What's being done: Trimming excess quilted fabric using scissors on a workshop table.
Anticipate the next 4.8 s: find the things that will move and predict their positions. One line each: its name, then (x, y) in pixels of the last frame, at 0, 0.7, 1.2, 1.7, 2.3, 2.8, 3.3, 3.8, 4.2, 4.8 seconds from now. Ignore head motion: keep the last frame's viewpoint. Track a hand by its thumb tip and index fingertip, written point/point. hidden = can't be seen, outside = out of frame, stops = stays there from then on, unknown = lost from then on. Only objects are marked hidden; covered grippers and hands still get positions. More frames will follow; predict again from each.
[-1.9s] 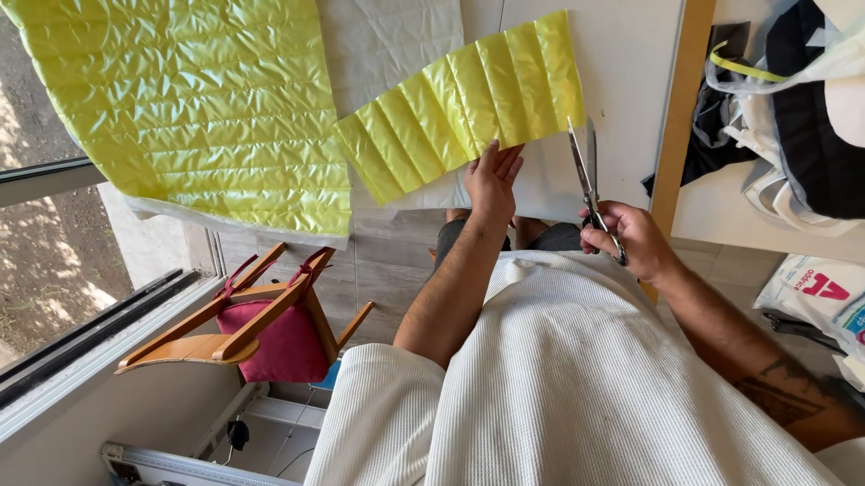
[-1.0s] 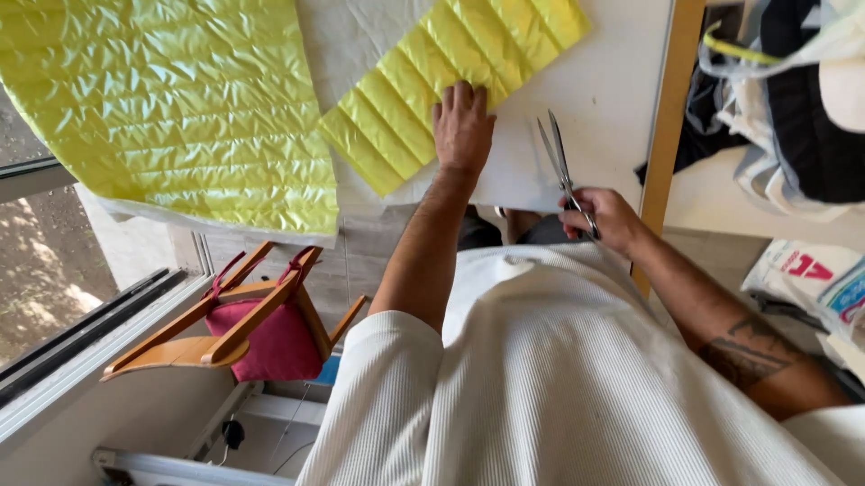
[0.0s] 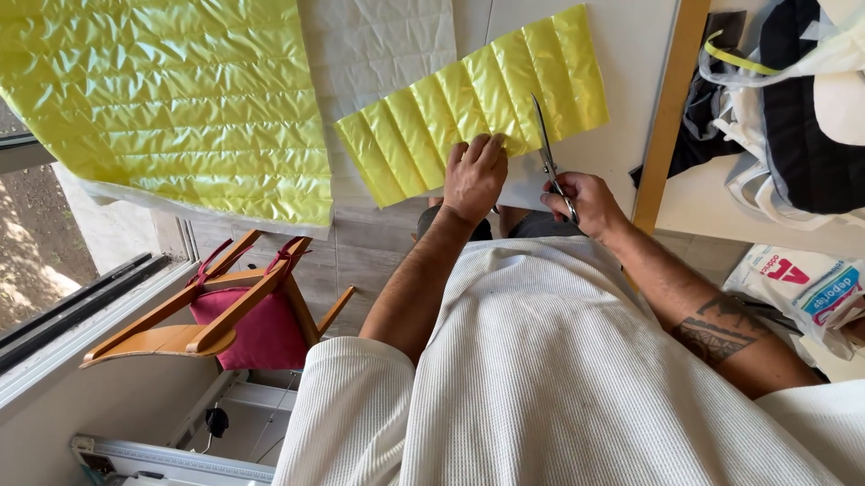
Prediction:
metal tailor scissors: (549, 162) (549, 167) (549, 167) (552, 167) (571, 179) (590, 194) (609, 195) (619, 196) (614, 183) (612, 188)
yellow quilted fabric panel: (473, 104) (474, 108) (472, 110) (475, 107) (491, 110) (492, 104) (493, 104) (516, 107) stops
left hand: (501, 149)/(501, 152) (501, 153)/(501, 155) (500, 154)/(501, 154) (505, 171)/(508, 167) (458, 207)/(458, 204) (453, 209)/(448, 205) (432, 177)/(416, 147) (434, 160)/(422, 159) (480, 183)/(473, 173) (479, 179)/(476, 175)
right hand: (545, 201)/(544, 197) (544, 204)/(546, 201) (542, 206)/(545, 202) (543, 203)/(546, 201) (565, 215)/(565, 209) (585, 231)/(587, 222) (597, 228)/(597, 219) (604, 227)/(603, 219) (594, 214)/(596, 204) (595, 218)/(596, 207)

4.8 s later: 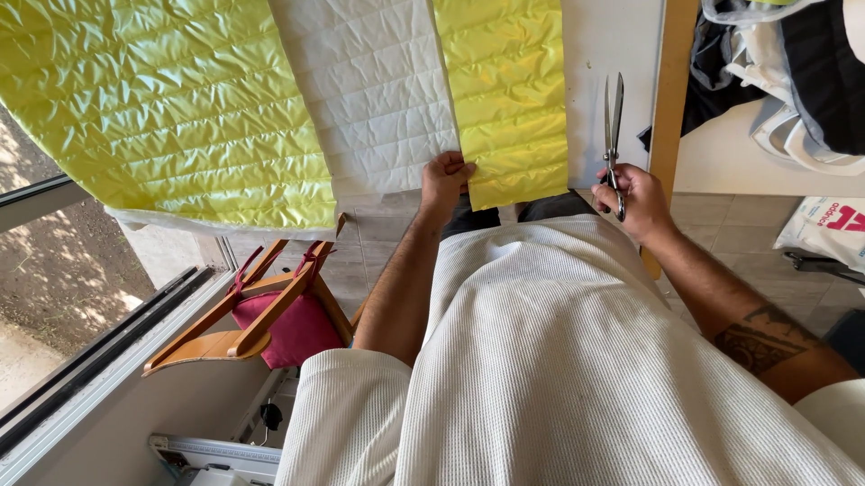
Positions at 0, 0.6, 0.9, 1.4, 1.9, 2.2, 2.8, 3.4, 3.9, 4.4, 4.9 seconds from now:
metal tailor scissors: (611, 155) (611, 154) (608, 156) (611, 148) (616, 135) (593, 179) (536, 193) (538, 194) (538, 196) (538, 195) (555, 184)
yellow quilted fabric panel: (507, 88) (507, 88) (509, 91) (508, 89) (510, 60) (519, 62) stops
left hand: (474, 163)/(471, 159) (475, 162)/(471, 159) (475, 162)/(471, 159) (475, 161)/(471, 156) (470, 136)/(449, 94) (451, 100)/(457, 107) (445, 39)/(482, 23) (448, 32)/(472, 38) (459, 26)/(478, 35) (459, 28)/(477, 37) (477, 44)/(449, 31)
right hand: (596, 190)/(596, 178) (595, 187)/(596, 175) (593, 188)/(594, 177) (595, 183)/(607, 168) (596, 172)/(607, 156) (584, 187)/(586, 170) (563, 213)/(545, 176) (566, 212)/(548, 177) (567, 210)/(549, 186) (567, 211)/(549, 185) (574, 211)/(563, 178)

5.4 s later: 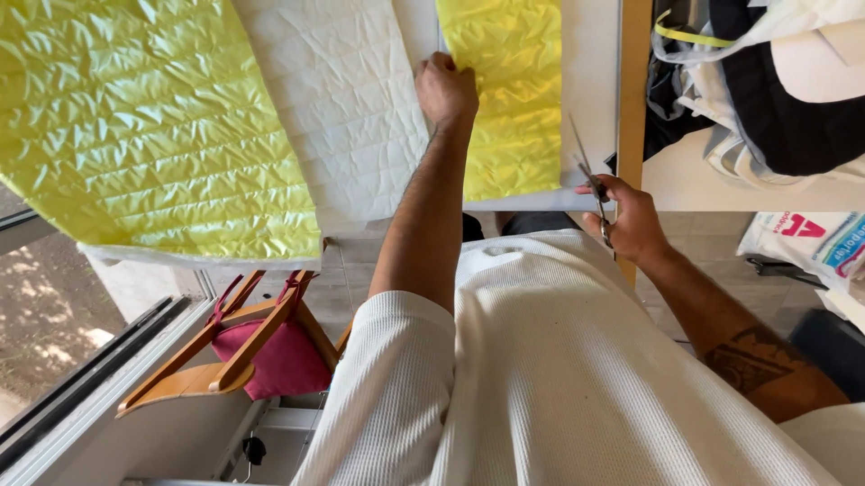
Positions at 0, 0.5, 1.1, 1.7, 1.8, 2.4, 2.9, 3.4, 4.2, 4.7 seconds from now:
metal tailor scissors: (595, 186) (593, 194) (572, 186) (566, 191) (566, 192) (561, 191) (562, 183) (558, 184) (550, 187) (556, 181)
yellow quilted fabric panel: (508, 84) (473, 111) (474, 141) (475, 147) (474, 148) (469, 155) (484, 165) (477, 158) (501, 166) (508, 163)
left hand: (462, 77)/(455, 75) (419, 116)/(435, 47) (417, 148)/(458, 87) (417, 155)/(458, 98) (417, 155)/(457, 97) (416, 159)/(457, 101) (431, 168)/(478, 114) (466, 161)/(462, 60) (474, 186)/(501, 120) (472, 179)/(501, 114)
right hand: (586, 216)/(584, 187) (595, 227)/(581, 211) (581, 225)/(570, 207) (571, 230)/(565, 212) (572, 230)/(565, 211) (573, 233)/(570, 217) (568, 221)/(566, 205) (566, 221)/(565, 211) (564, 232)/(553, 206) (570, 230)/(554, 198)

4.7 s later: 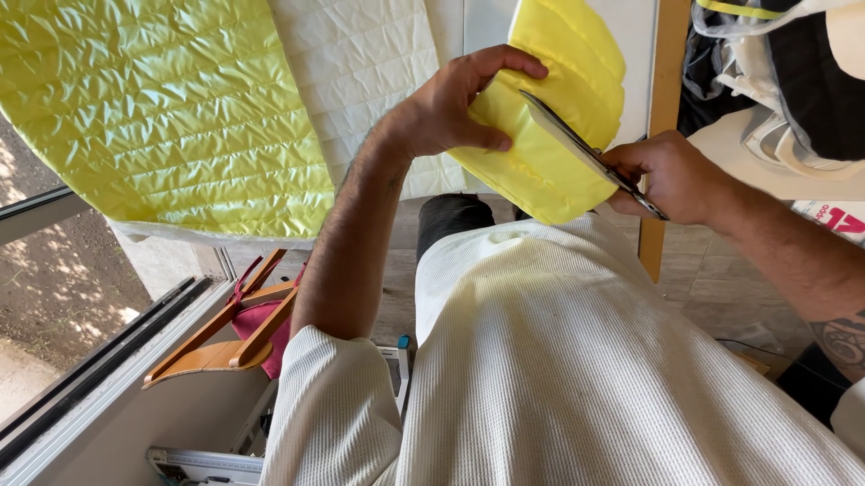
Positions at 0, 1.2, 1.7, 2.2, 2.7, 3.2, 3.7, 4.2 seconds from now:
metal tailor scissors: (592, 155) (584, 141) (683, 111) (641, 148) (650, 151) (634, 172) (626, 180) (587, 155)
yellow quilted fabric panel: (547, 128) (552, 173) (508, 67) (514, 62) (530, 92) (522, 61) (516, 58) (523, 67)
left hand: (507, 147)/(542, 77) (533, 169)/(565, 103) (493, 20)/outside (535, 151)/(534, 104) (520, 140)/(533, 122) (508, 122)/(527, 101) (511, 113)/(525, 123) (537, 123)/(534, 135)
right hand: (606, 207)/(589, 173) (592, 184)/(595, 169) (656, 160)/(653, 151) (628, 187)/(627, 179) (639, 192)/(637, 181) (625, 206)/(621, 200) (619, 213)/(615, 214) (580, 191)/(579, 196)

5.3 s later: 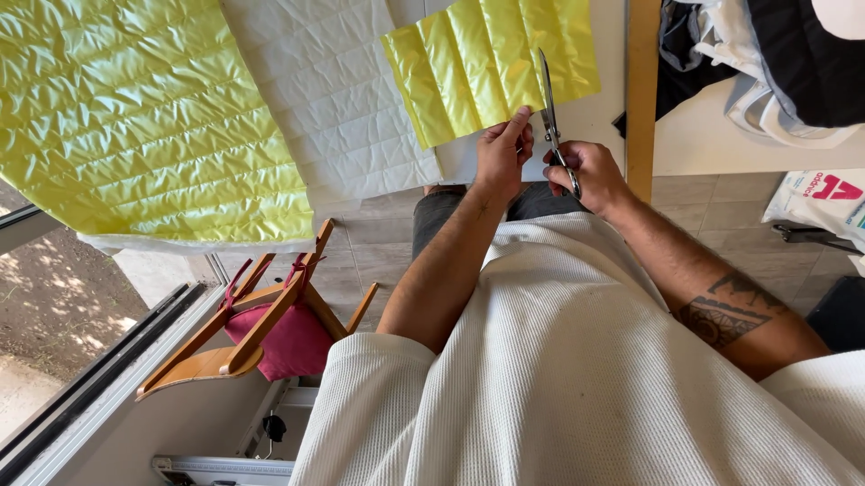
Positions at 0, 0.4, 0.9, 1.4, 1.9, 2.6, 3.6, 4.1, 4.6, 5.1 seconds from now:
metal tailor scissors: (551, 130) (554, 129) (557, 128) (554, 129) (553, 127) (553, 130) (550, 112) (548, 94) (541, 86) (537, 73)
yellow quilted fabric panel: (489, 63) (492, 66) (488, 64) (490, 66) (491, 67) (491, 68) (488, 75) (479, 83) (470, 84) (464, 82)
left hand: (526, 105)/(535, 116) (529, 109)/(536, 121) (524, 108)/(530, 122) (525, 111)/(530, 124) (525, 113)/(530, 130) (524, 114)/(528, 129) (526, 120)/(530, 134) (527, 132)/(531, 147) (522, 131)/(521, 156) (521, 132)/(513, 160)
right hand: (544, 174)/(545, 174) (544, 173)/(545, 172) (548, 173)/(545, 170) (545, 174)/(541, 169) (545, 170)/(542, 166) (545, 172)/(548, 177) (539, 155)/(545, 159) (539, 134)/(544, 141) (537, 129)/(541, 135) (531, 114)/(544, 123)

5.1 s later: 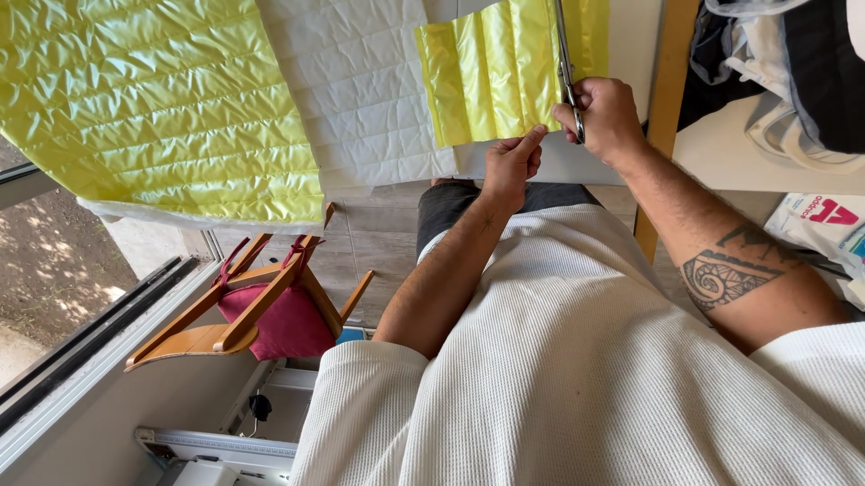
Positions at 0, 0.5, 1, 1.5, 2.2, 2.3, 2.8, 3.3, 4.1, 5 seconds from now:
metal tailor scissors: (566, 70) (593, 48) outside outside (625, 32) (611, 50) (592, 97) (577, 111) (586, 123) (494, 224)
yellow quilted fabric panel: (491, 73) (492, 69) (501, 70) (429, 77) (409, 122) (405, 123) (406, 122) (399, 125) (408, 121) (408, 121)
left hand: (544, 129)/(533, 157) (545, 128)/(541, 150) (487, 90)/(463, 51) (391, 117)/(385, 117) (392, 175)/(388, 177) (391, 175)/(387, 178) (396, 170)/(390, 177) (391, 150)/(337, 133) (360, 189)/(362, 187) (355, 193)/(360, 189)
right hand: (555, 112)/(568, 122) (577, 84)/(580, 83) (621, 19)/outside (635, 19)/outside (612, 72)/(623, 48) (601, 89)/(611, 69) (586, 135)/(597, 111) (574, 144)/(583, 116) (583, 157)/(592, 140) (484, 249)/(495, 225)

